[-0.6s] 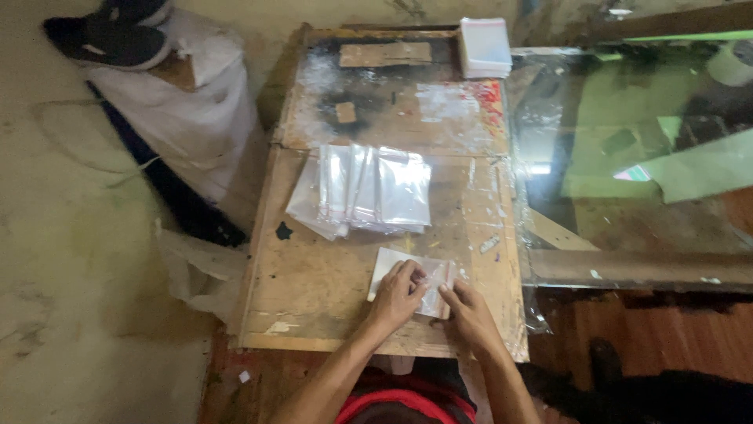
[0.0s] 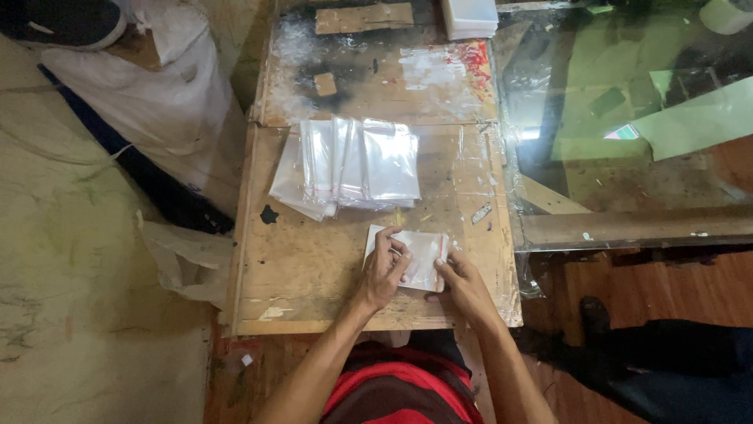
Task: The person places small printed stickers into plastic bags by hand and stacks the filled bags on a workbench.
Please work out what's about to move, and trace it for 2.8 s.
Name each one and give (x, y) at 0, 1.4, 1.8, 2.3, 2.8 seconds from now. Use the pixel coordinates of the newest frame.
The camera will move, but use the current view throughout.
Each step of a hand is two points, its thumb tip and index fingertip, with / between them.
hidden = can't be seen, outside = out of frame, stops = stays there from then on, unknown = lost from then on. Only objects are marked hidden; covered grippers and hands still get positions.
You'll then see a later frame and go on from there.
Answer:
small stack of clear plastic bags with red seal strips: (415, 258) (402, 256) stops
left hand: (408, 257)/(399, 230) (415, 250)/(406, 248) (427, 254)/(407, 248) (413, 246)/(404, 244) (413, 249)/(405, 246)
right hand: (436, 261)/(430, 248) (416, 263)/(417, 260) (413, 268)/(416, 267) (424, 272)/(428, 256) (419, 271)/(424, 255)

